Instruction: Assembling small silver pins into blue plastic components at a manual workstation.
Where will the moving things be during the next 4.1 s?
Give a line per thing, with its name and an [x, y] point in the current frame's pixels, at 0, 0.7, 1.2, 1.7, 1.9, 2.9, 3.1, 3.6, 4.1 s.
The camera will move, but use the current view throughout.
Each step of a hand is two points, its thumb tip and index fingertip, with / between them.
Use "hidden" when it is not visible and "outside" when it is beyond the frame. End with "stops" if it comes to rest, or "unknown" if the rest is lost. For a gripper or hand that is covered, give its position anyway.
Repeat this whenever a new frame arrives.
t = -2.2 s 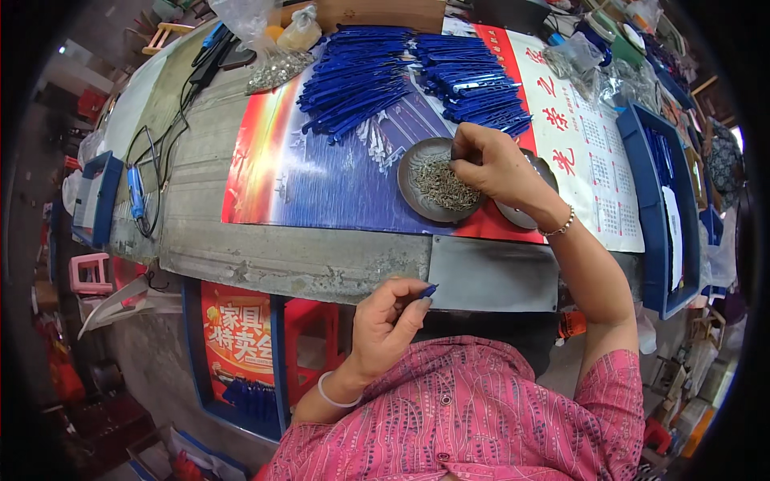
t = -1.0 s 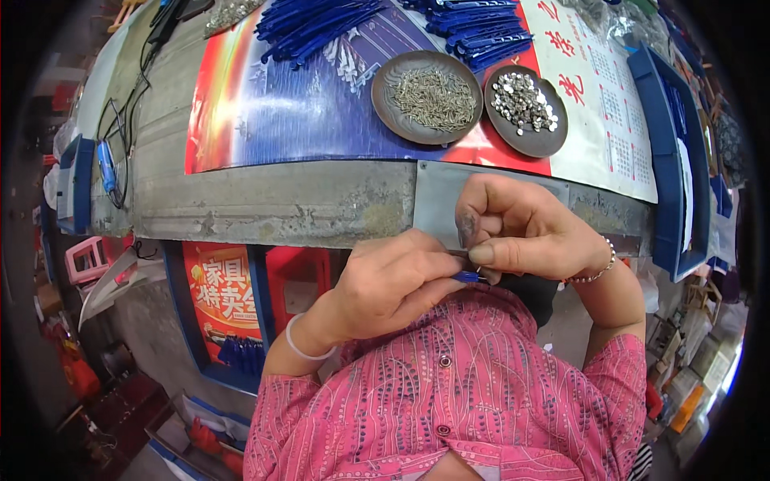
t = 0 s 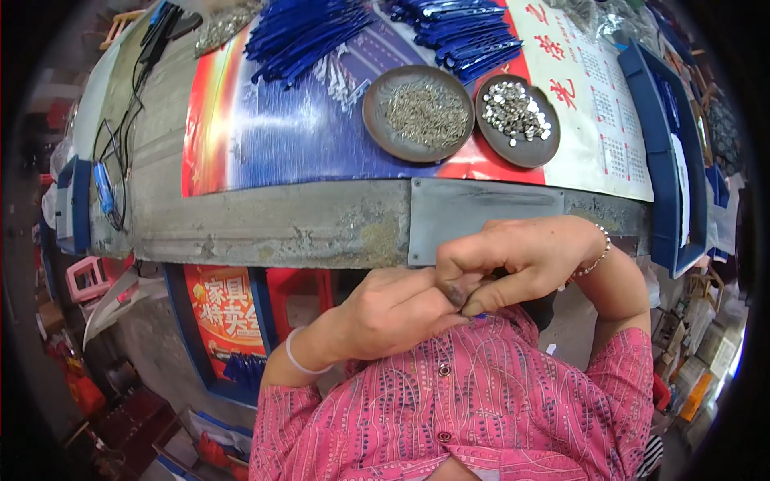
blue plastic stick: [478, 315] [449, 253] [444, 224] [459, 209] [468, 213] [496, 234] [496, 232] [510, 252] [507, 256]
small silver pin: [473, 277] [469, 246] [457, 207] hidden hidden hidden hidden hidden hidden
left hand: [455, 320]/[447, 307] [440, 261]/[448, 246] [443, 240]/[439, 220] [456, 234]/[450, 200] [461, 241]/[466, 204] [479, 260]/[493, 232] [481, 255]/[491, 231] [490, 272]/[509, 250] [491, 272]/[503, 254]
right hand: [470, 314]/[462, 296] [525, 179]/[525, 147] [523, 169]/[529, 160] [515, 239]/[522, 224] [490, 238]/[494, 223] [495, 256]/[511, 247] [499, 253]/[515, 250] [508, 264]/[525, 246] [506, 264]/[513, 253]

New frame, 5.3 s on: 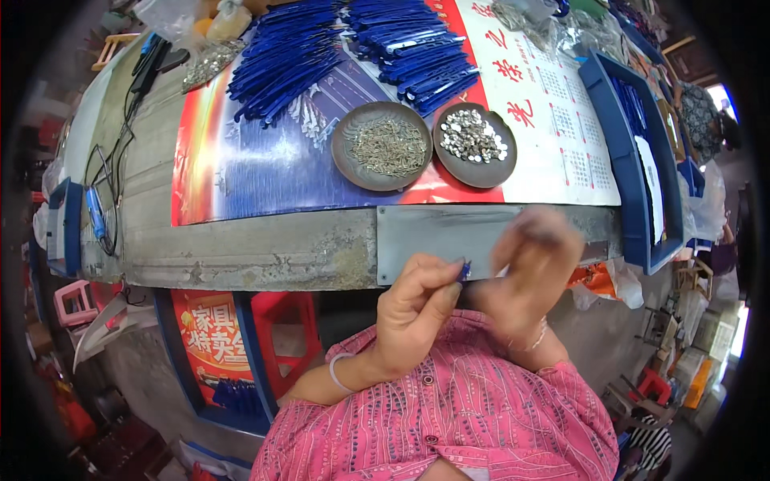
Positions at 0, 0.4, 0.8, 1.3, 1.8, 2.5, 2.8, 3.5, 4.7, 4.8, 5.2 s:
blue plastic stick: [463, 271] [448, 262] [447, 267] [461, 257] [464, 249] [468, 238] [469, 234] [474, 269] [478, 257] stops
small silver pin: hidden hidden hidden hidden [492, 217] [504, 218] [481, 230] hidden [483, 250] stops
left hand: [456, 290]/[464, 267] [438, 285]/[434, 271] [443, 289]/[434, 275] [447, 267]/[456, 252] [466, 219]/[482, 212] [474, 225]/[492, 217] [455, 242]/[469, 229] [455, 283]/[463, 267] [463, 282]/[470, 255] stops
right hand: [514, 204]/[543, 177] [457, 261]/[513, 196] [436, 275]/[462, 278] [559, 230]/[540, 244] [544, 240]/[537, 245] [535, 237]/[538, 239] [517, 236]/[520, 233] [492, 253]/[496, 259] [467, 265]/[475, 274] stops

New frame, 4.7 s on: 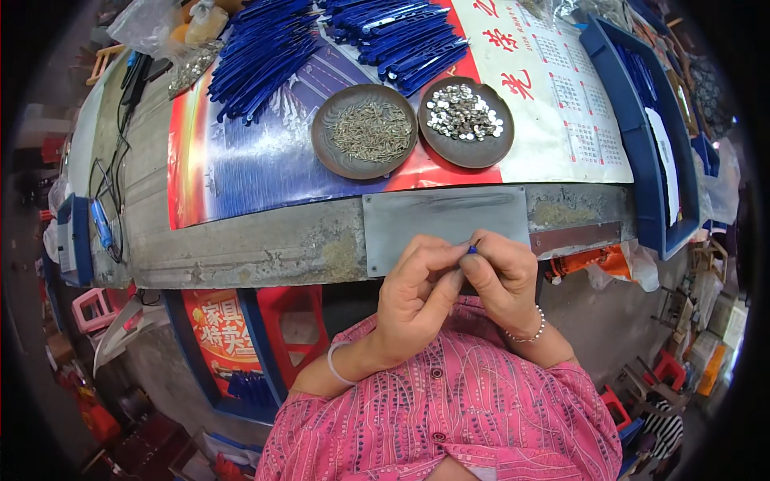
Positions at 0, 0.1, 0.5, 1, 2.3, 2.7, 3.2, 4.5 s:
blue plastic stick: [472, 250] [470, 251] [471, 252] [469, 261] [486, 233] hidden hidden [457, 252]
small silver pin: [476, 242] [476, 243] [476, 244] hidden hidden [493, 206] hidden hidden
left hand: [456, 276]/[462, 249] [457, 279]/[462, 250] [458, 281]/[464, 253] [460, 281]/[464, 256] [471, 245]/[484, 228] [462, 214]/[480, 204] [441, 219]/[464, 203] [445, 277]/[443, 247]
right hand: [459, 259]/[469, 268] [460, 260]/[473, 269] [459, 260]/[473, 269] [481, 241]/[485, 239] [578, 233]/[555, 249] [534, 236]/[538, 242] [531, 242]/[535, 245] [444, 256]/[461, 258]

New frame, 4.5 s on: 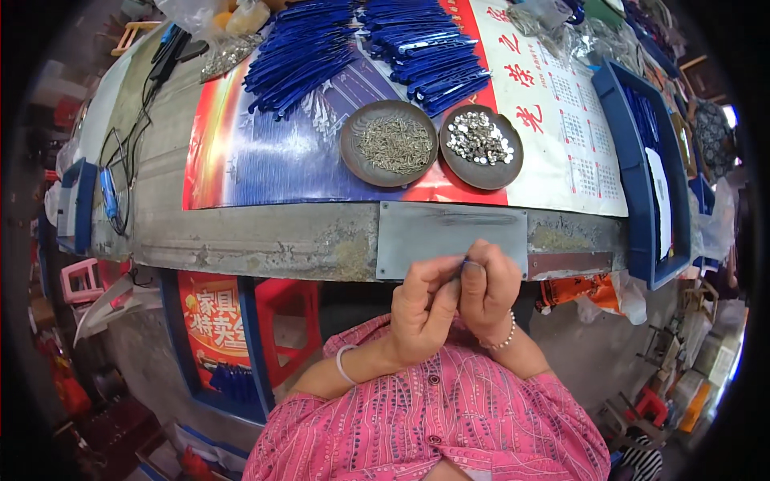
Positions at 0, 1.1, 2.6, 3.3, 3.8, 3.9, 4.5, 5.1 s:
blue plastic stick: [466, 261] [457, 260] [449, 272] [437, 274] [438, 273] [437, 266] [222, 323] [226, 369]
left hand: [452, 284]/[453, 255] [445, 282]/[447, 264] [441, 291]/[438, 266] [428, 295]/[426, 280] [423, 288]/[420, 269] [425, 282]/[419, 258] [226, 335]/[221, 325] [225, 372]/[223, 370]
right hand: [454, 263]/[469, 267] [455, 262]/[463, 263] [447, 268]/[454, 265] [435, 279]/[444, 275] [447, 263]/[439, 263] [439, 270]/[437, 253] [362, 268]/[356, 263] [342, 320]/[351, 308]

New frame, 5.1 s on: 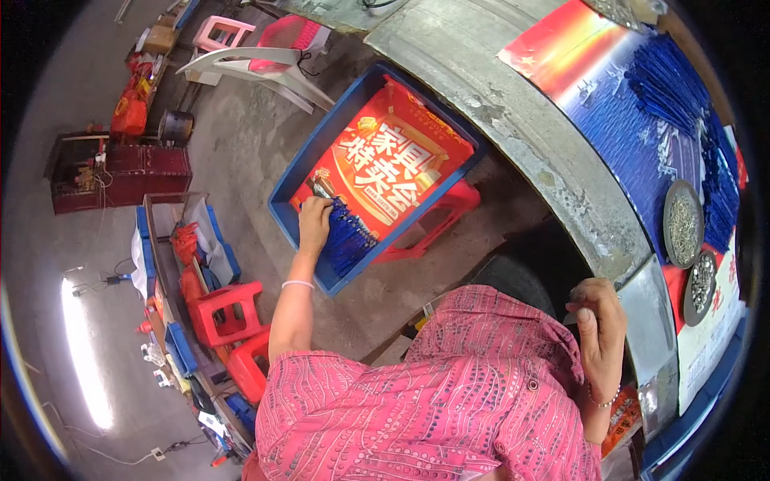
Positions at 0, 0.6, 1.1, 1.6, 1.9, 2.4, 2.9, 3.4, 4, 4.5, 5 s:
blue plastic stick: hidden hidden hidden hidden [681, 131] [635, 242] [627, 264] [644, 308] [638, 359] [638, 368] [640, 354]
left hand: [329, 206]/[329, 203] [542, 177]/[560, 171] [673, 128]/[684, 118] [678, 129]/[682, 121] [680, 142]/[681, 130] [634, 245]/[641, 228] [635, 251]/[642, 241] [636, 313]/[647, 304] [630, 359]/[644, 348] [627, 367]/[644, 356] [614, 361]/[629, 353]
right hand: [581, 306]/[583, 301] [636, 335]/[640, 331] [657, 366]/[656, 365] [653, 358]/[655, 361] [654, 358]/[658, 359] [685, 248]/[692, 238] [696, 235]/[699, 234] [700, 305]/[699, 306] [665, 358]/[666, 349] [658, 364]/[661, 349] [621, 386]/[631, 371]

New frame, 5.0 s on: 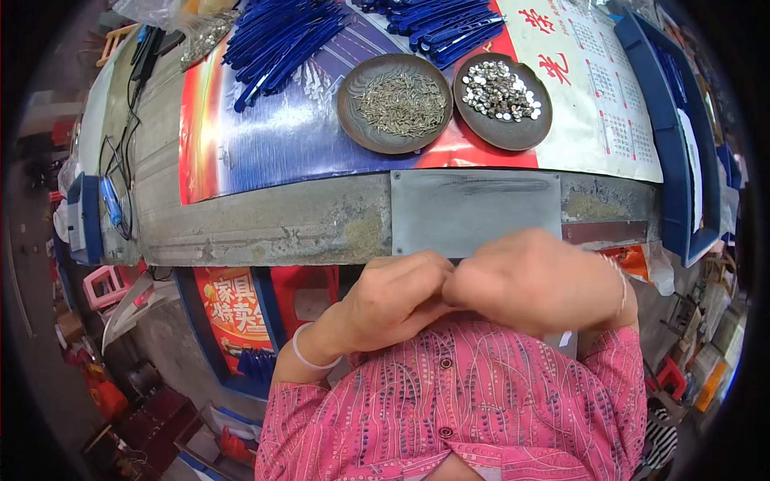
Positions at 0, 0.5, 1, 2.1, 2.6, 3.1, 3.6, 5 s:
blue plastic stick: [467, 273] [461, 256] [435, 251] [471, 236] [476, 264] [467, 247] [483, 261] [469, 247]
left hand: [450, 304]/[448, 290] [446, 265]/[455, 248] [427, 257]/[430, 241] [461, 262]/[468, 229] [470, 283]/[475, 258] [459, 272]/[458, 247] [469, 278]/[477, 254] [462, 266]/[456, 250]
right hand: [474, 323]/[466, 305] [498, 265]/[490, 240] [522, 149]/[520, 119] [474, 253]/[487, 245] [476, 274]/[487, 251] [464, 255]/[479, 244] [457, 270]/[476, 261] [525, 216]/[589, 154]

